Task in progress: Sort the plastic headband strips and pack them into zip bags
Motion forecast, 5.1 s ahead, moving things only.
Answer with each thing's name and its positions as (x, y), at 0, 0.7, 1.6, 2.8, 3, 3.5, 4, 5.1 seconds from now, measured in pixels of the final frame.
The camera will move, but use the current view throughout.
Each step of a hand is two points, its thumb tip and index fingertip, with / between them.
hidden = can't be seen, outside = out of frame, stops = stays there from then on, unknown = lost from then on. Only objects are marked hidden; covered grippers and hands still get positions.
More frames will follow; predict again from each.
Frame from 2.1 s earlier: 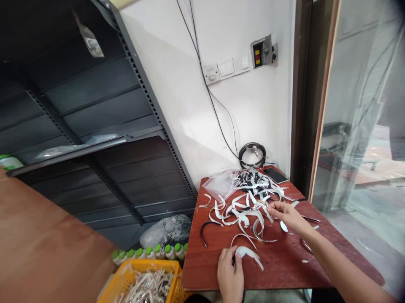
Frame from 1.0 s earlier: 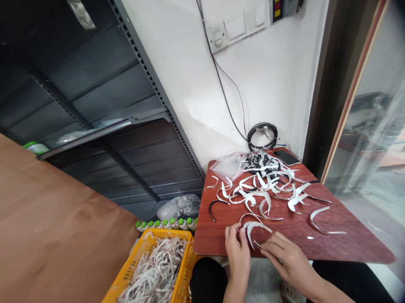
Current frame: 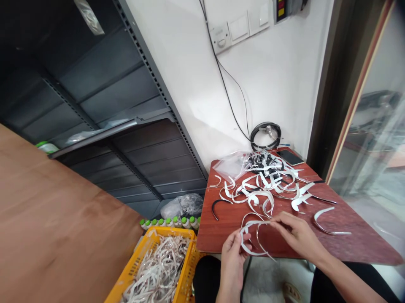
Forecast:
bunch of white headband strips: (245, 237) (252, 245) (247, 239) (262, 252) (263, 252) (261, 244) (249, 246) (238, 260)
left hand: (240, 233)/(244, 230) (247, 237)/(251, 233) (241, 233)/(244, 231) (254, 241)/(259, 235) (256, 242)/(261, 236) (258, 248)/(255, 234) (241, 241)/(247, 239) (231, 244)/(235, 248)
right hand: (273, 224)/(270, 227) (267, 230)/(263, 234) (270, 253)/(260, 254) (271, 231)/(268, 236) (271, 232)/(268, 237) (269, 236)/(266, 240) (266, 252)/(265, 255) (260, 247)/(261, 254)

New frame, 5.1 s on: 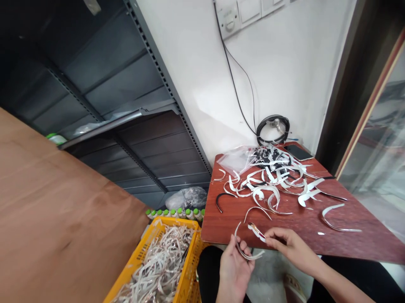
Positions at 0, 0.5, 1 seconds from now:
bunch of white headband strips: (242, 251) (244, 250) (249, 244)
left hand: (235, 235)/(239, 240) (237, 235)/(248, 237) (244, 238)/(249, 245)
right hand: (265, 240)/(266, 246) (269, 255)/(258, 255) (273, 238)/(265, 232)

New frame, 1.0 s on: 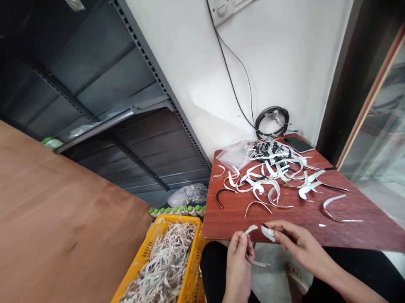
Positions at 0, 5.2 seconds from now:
right hand: (273, 233)/(265, 227) (269, 183)/(261, 182)

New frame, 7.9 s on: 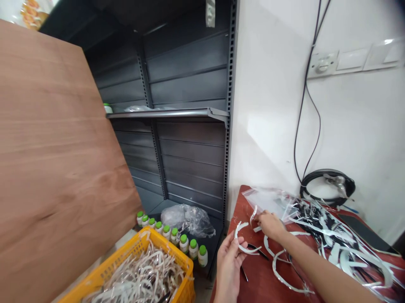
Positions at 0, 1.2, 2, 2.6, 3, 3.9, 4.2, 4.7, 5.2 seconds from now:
bunch of white headband strips: (240, 242) (255, 242) (251, 247) (267, 263) (269, 266) (250, 246) (255, 249) (265, 258) (267, 263)
left hand: (237, 239)/(235, 233) (255, 251)/(255, 239) (249, 245)/(250, 238) (264, 255)/(267, 249) (263, 256)/(265, 248) (247, 244)/(246, 237) (252, 246)/(252, 240) (261, 254)/(262, 244) (262, 256)/(265, 250)

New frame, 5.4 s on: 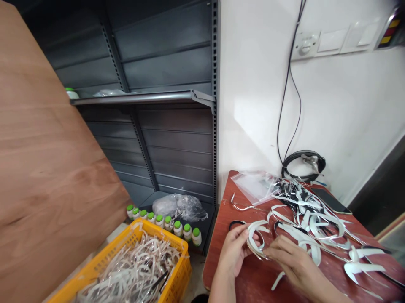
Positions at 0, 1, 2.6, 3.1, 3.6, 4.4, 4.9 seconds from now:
bunch of white headband strips: (252, 237) (227, 229) hidden hidden (244, 249) (256, 260) (262, 265)
white and silver curved strip: hidden (390, 292) (390, 292) (394, 267) (375, 267) outside outside
thin white headband strip: hidden (260, 247) (264, 240) stops
left hand: (248, 230)/(251, 225) (226, 221)/(223, 215) unknown
right hand: (275, 257)/(260, 255) (276, 248)/(267, 244) (333, 263)/(323, 250) (380, 267)/(361, 253) (393, 285)/(381, 275) (387, 274)/(374, 268) (328, 235)/(324, 236)

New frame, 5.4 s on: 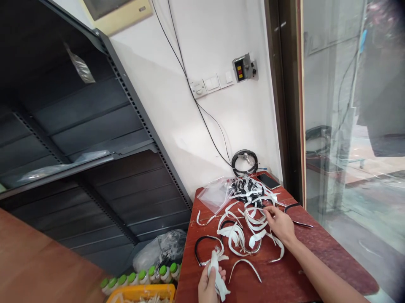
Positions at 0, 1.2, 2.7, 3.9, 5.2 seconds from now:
bunch of white headband strips: (216, 274) (217, 274) (233, 273) (247, 274) (254, 282)
left hand: (217, 264)/(214, 261) (217, 266)/(215, 262) (224, 263)/(228, 256) (252, 291)/(241, 264) (246, 290)/(240, 267)
right hand: (266, 211)/(265, 212) (263, 210)/(253, 206) (250, 290)/(242, 296) (249, 269)/(249, 275) (254, 268)/(255, 273)

